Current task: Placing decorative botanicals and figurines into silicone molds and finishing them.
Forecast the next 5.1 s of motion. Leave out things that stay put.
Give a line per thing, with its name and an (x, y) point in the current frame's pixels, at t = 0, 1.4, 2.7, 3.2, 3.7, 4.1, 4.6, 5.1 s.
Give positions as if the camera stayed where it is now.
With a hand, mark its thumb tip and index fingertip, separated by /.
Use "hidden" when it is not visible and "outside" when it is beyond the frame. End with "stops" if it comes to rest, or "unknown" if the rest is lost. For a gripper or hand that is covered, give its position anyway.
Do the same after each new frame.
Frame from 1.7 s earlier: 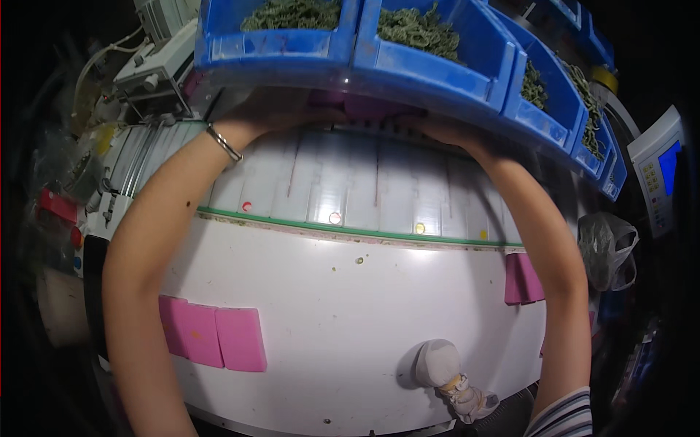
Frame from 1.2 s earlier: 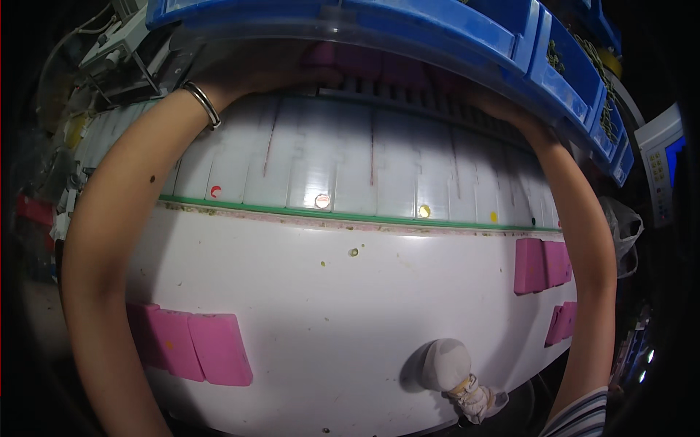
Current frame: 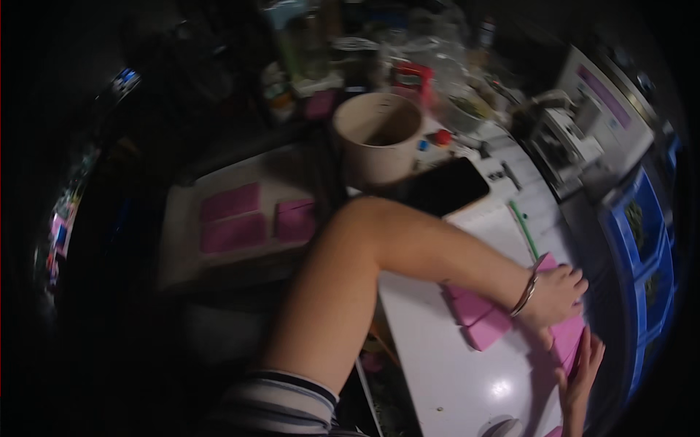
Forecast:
row of pink silicone molds: (562, 317) (242, 172) hidden hidden hidden hidden hidden hidden
pink silicone mold: (489, 328) (489, 328) (478, 398) (479, 417) (469, 425) (464, 415) (443, 422) (465, 429)
green molded sprig: hidden hidden hidden (486, 406) (496, 426) (490, 415) (500, 428) (496, 433)
left hand: (542, 345)/(571, 301) (228, 166)/(228, 150) (490, 377)/(480, 410) (493, 394)/(489, 416) (511, 413)/(513, 405) (507, 389)/(497, 408) (493, 400)/(501, 401) (481, 422)/(500, 425)
right hand: (551, 372)/(590, 328) (263, 189)/(262, 162) (462, 416)/(517, 396) outside (516, 410)/(493, 402) (477, 419)/(494, 416) outside (490, 433)/(486, 428)

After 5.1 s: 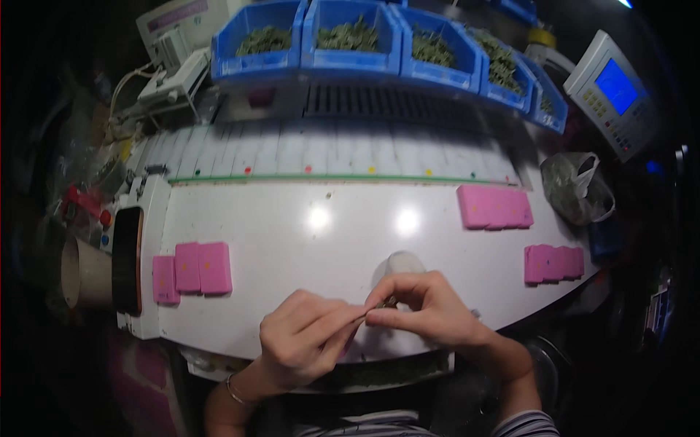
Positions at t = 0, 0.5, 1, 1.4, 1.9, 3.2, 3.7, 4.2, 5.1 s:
pink silicone mold: (346, 341) (341, 343) (344, 318) (343, 336) (383, 342) (347, 299) (350, 295) (350, 307) (170, 128)
white cloth powder pouch: (405, 265) (405, 265) (405, 265) (405, 265) hidden (377, 285) (402, 271) stops
green molded sprig: (377, 307) (390, 247) (348, 257) hidden hidden hidden hidden hidden hidden
left hand: (349, 319)/(357, 307) (347, 288)/(357, 302) (350, 266)/(352, 252) (349, 279)/(356, 270) (328, 309)/(386, 263) (319, 254)/(353, 255) (310, 268)/(358, 255) (357, 320)/(345, 287) (180, 135)/(167, 136)
right hand: (370, 316)/(365, 314) (396, 246)/(395, 236) (368, 244)/(364, 239) (440, 50)/(439, 54) (379, 263)/(364, 298) (404, 326)/(380, 290) (393, 321)/(380, 270) (364, 317)/(364, 291) (254, 309)/(243, 253)

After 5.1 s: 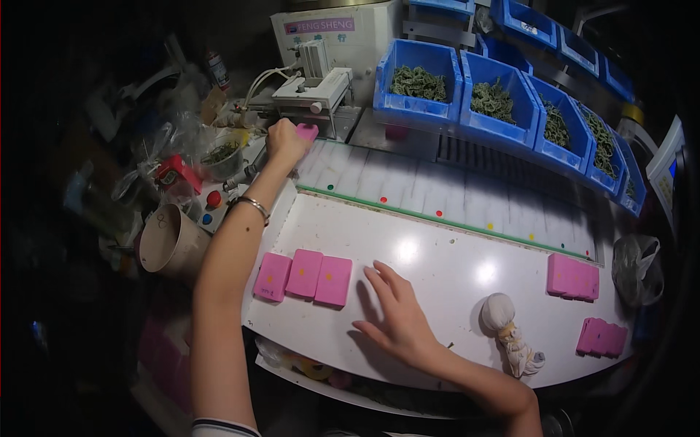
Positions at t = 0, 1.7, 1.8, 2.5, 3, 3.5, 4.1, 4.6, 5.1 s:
pink silicone mold: (334, 281) (438, 349) (435, 346) (410, 338) (429, 361) (440, 359) (450, 352) (465, 349) (459, 342)
green molded sprig: hidden (457, 336) (454, 334) (465, 340) (467, 346) (476, 331) hidden hidden hidden
left hand: (315, 141)/(299, 138) (436, 328)/(466, 300) (435, 330)/(466, 305) (411, 294)/(434, 313) (442, 347)/(450, 339) (457, 330)/(454, 333) (421, 281)/(458, 291) (456, 303)/(478, 312) (456, 299)/(476, 309)
right hand: (362, 320)/(373, 270) (461, 301)/(434, 308) (459, 301)/(428, 312) (455, 343)/(471, 334) (488, 334)/(492, 315) (488, 331)/(490, 323) (478, 344)/(472, 333) (502, 349)/(511, 309) (501, 359)/(507, 316)

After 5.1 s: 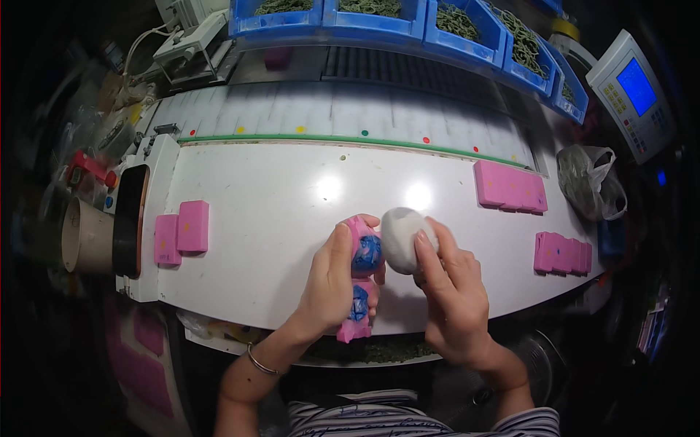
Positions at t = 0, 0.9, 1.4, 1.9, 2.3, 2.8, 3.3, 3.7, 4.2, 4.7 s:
pink silicone mold: (360, 279) (360, 246) (354, 266) (321, 254) (210, 120) (179, 92) (172, 100) (172, 100) hidden hidden
pink silicone mold: (192, 226) (192, 226) (192, 226) (192, 226) (192, 226) (192, 226) (245, 251) (323, 262) (325, 273) (321, 280)
white cloth powder pouch: (407, 240) (367, 278) (407, 231) stops
green molded sprig: hidden hidden hidden hidden hidden hidden hidden hidden (321, 237) (328, 255)
left hand: (344, 226)/(382, 234) (310, 212)/(374, 231) (303, 241)/(364, 232) (318, 256)/(313, 224) (219, 123)/(223, 134) (198, 103)/(179, 105) (236, 234)/(265, 247) (303, 246)/(348, 251) (284, 220)/(340, 224) (298, 221)/(344, 235)
right hand: (430, 292)/(415, 238) (399, 320)/(364, 281) (368, 287)/(379, 233) (344, 269)/(350, 239) (331, 238)/(330, 207) (268, 273)/(264, 220) (245, 283)/(222, 208) (348, 261)/(332, 235) (341, 279)/(353, 262) (371, 220)/(350, 206)

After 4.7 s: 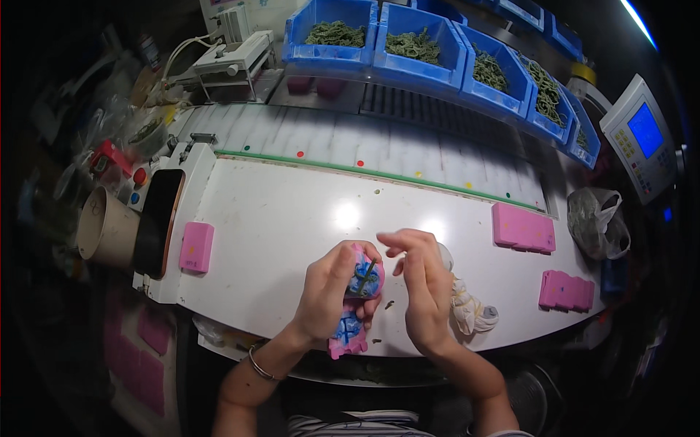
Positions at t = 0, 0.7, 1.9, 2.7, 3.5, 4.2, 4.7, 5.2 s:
pink silicone mold: (357, 300) (342, 321) (375, 297) (357, 307) (391, 299) (391, 305) (394, 273) (413, 274)
white cloth powder pouch: (443, 261) (443, 261) (443, 261) hidden (452, 261) (404, 273) (387, 306) (433, 254)
green molded sprig: (365, 279) (393, 275) (394, 245) hidden hidden hidden hidden hidden
left hand: (344, 245)/(380, 262) (344, 264)/(359, 258) (378, 244)/(382, 251) (309, 231)/(371, 246) (366, 251)/(398, 252) (370, 237)/(403, 244) (368, 240)/(396, 241) (384, 294)/(393, 236)
right hand: (410, 250)/(389, 236) (399, 281)/(401, 272) (409, 241)/(409, 237) (391, 281)/(383, 266) (461, 303)/(482, 246) (422, 310)/(404, 277) (423, 345)/(385, 298) (394, 297)/(400, 267)

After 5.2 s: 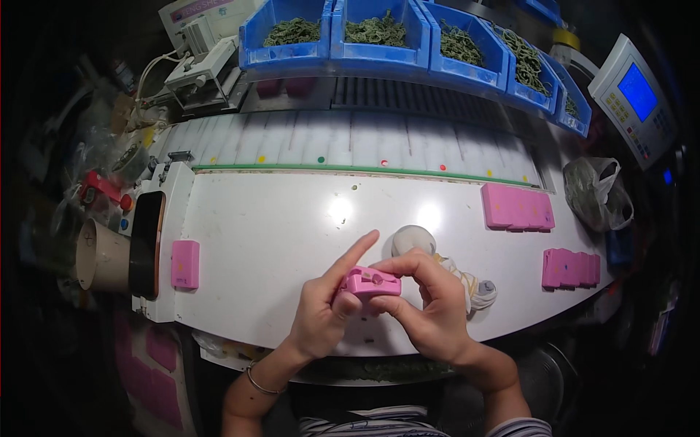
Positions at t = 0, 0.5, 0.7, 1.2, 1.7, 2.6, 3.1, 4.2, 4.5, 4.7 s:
pink silicone mold: (371, 284) (262, 184) (227, 121) (179, 134) (179, 134) (179, 134) hidden hidden hidden hidden
pink silicone mold with blue writing: (185, 264) (185, 264) (197, 268) (230, 275) (270, 283) (328, 301) (352, 317) (339, 331) stops
green molded sprig: hidden hidden hidden hidden hidden (320, 277) (360, 287) (373, 290) (384, 303) (387, 303)
left hand: (355, 301)/(368, 235) (259, 172)/(286, 177) (239, 131)/(226, 126) (204, 238)/(192, 227) (284, 289)/(249, 255) (295, 273)/(344, 270) (319, 281)/(353, 241) (360, 303)/(356, 283) (359, 309)/(360, 296) (359, 309)/(364, 300)
right hand: (375, 299)/(377, 268) (357, 255)/(365, 217) (354, 268)/(351, 238) (355, 274)/(349, 252) (292, 324)/(278, 266) (356, 340)/(365, 339) (373, 251)/(360, 266) (388, 300)/(379, 285) (390, 315)/(389, 282) (388, 307)/(382, 304)

